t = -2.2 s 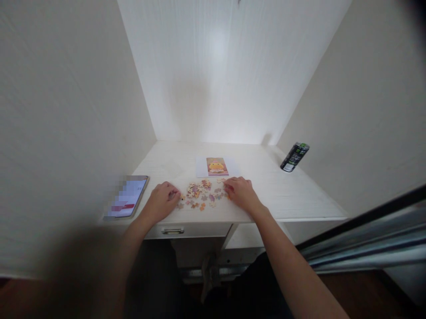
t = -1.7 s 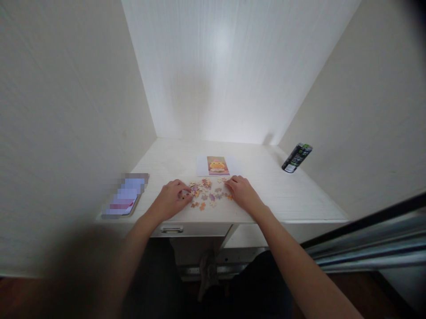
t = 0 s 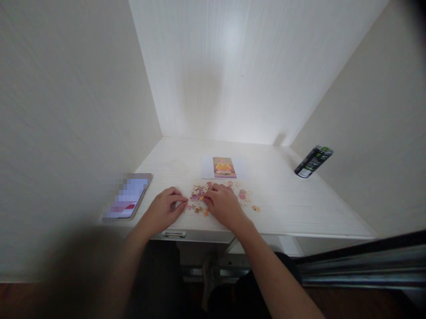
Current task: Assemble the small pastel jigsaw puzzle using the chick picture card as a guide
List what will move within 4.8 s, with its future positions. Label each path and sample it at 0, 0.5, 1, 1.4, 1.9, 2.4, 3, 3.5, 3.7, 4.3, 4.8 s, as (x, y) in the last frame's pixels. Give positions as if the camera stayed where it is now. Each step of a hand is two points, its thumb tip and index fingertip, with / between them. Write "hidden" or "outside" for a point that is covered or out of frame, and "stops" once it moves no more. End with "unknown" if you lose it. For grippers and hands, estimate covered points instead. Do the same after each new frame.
left hand: (187, 203)/(189, 204) (186, 199)/(178, 206) (180, 205)/(190, 200) (184, 207)/(189, 197) (183, 208)/(187, 197) (182, 209)/(187, 197) (184, 209)/(187, 198) (182, 205)/(184, 193) (183, 203)/(185, 196) (200, 204)/(207, 196) (201, 206)/(204, 201)
right hand: (205, 198)/(205, 199) (210, 204)/(210, 204) (205, 201)/(203, 198) (207, 201)/(202, 194) (210, 198)/(204, 194) (214, 195)/(208, 189) (215, 195)/(209, 188) (213, 195)/(209, 187) (212, 196)/(209, 186) (208, 202)/(209, 188) (208, 201)/(209, 192)

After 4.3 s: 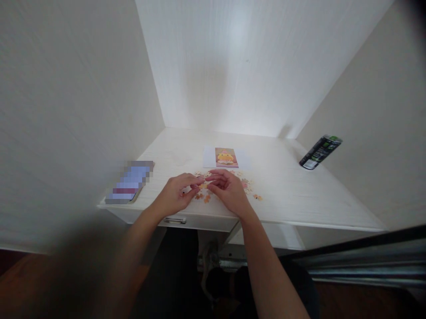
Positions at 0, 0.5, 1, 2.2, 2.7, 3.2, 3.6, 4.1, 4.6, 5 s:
plain yellow puzzle piece: (204, 185) (205, 186) (205, 187) (177, 183) (177, 189) (177, 191) (179, 191) (179, 191) (179, 190) hidden
left hand: (200, 189)/(207, 182) (201, 191)/(204, 187) (203, 193)/(205, 187) (178, 186)/(179, 180) (177, 196)/(180, 190) (174, 194)/(180, 187) (177, 195)/(180, 188) (177, 195)/(180, 185) (178, 192)/(182, 185) (180, 194)/(184, 194)
right hand: (208, 187)/(209, 174) (208, 186)/(209, 178) (207, 188)/(208, 181) (208, 186)/(208, 179) (192, 200)/(191, 199) (189, 204)/(184, 201) stops

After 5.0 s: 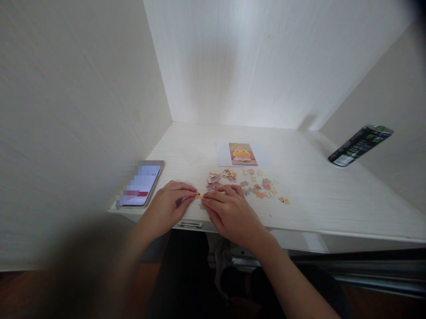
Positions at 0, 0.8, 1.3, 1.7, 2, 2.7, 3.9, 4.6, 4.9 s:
left hand: (195, 198)/(200, 197) (195, 201)/(198, 197) (194, 200)/(197, 189) (193, 199)/(199, 189) (194, 199)/(200, 192) (196, 201)/(200, 190) (195, 198)/(198, 194) stops

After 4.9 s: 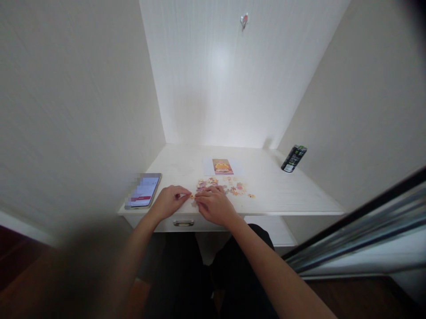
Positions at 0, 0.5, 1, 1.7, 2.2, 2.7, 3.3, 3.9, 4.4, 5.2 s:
left hand: (189, 196)/(192, 197) (188, 195)/(193, 193) (187, 194)/(191, 192) (184, 191)/(187, 186) (186, 190)/(187, 186) (186, 190)/(185, 187) (184, 191)/(184, 187) (200, 191)/(201, 187) (248, 195)/(248, 196) (250, 201)/(246, 202)
right hand: (200, 205)/(195, 202) (218, 187)/(214, 184) (261, 189)/(256, 186) (254, 197)/(249, 192) (255, 191)/(250, 189) (247, 185)/(244, 185) (250, 182)/(248, 182) (245, 189)/(243, 188) (251, 187)/(247, 187) (254, 184)/(249, 183)

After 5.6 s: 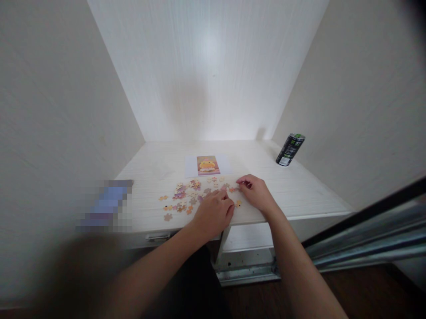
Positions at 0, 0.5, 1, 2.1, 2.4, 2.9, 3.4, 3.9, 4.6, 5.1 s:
pink and yellow puzzle piece: (232, 189) (232, 189) (231, 188) (236, 185) (235, 186) (239, 183) (240, 184) (240, 187) hidden hidden
orange puzzle piece: hidden hidden hidden hidden hidden (230, 206) (227, 207) (215, 209) stops
left hand: (234, 206)/(233, 210) (223, 206)/(228, 208) (221, 206)/(226, 204) (218, 207)/(225, 202) (220, 208)/(225, 205) (233, 220)/(234, 210) (210, 236)/(216, 226) (181, 270)/(191, 256) (196, 220)/(201, 215) (202, 206)/(205, 202)
right hand: (243, 186)/(237, 184) (242, 186)/(237, 184) (235, 191)/(230, 182) (241, 183)/(240, 178) (238, 187)/(235, 182) (239, 185)/(237, 181) (241, 181)/(239, 181) (215, 206)/(213, 208) (223, 196)/(220, 194) (226, 193)/(224, 189)

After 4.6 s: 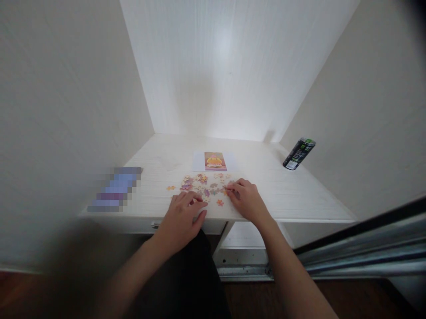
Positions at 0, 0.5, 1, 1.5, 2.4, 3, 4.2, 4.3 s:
left hand: (203, 211)/(208, 207) (209, 199)/(211, 196) (204, 198)/(209, 191) (221, 212)/(223, 211) (214, 200)/(220, 194) (222, 185)/(224, 187) (212, 175)/(220, 172) (212, 174)/(220, 170)
right hand: (229, 192)/(226, 190) (232, 190)/(230, 186) (234, 189)/(232, 187) (234, 188)/(233, 185) (235, 191)/(235, 187) (238, 191)/(237, 190) (238, 181)/(232, 175) (232, 179)/(227, 174)

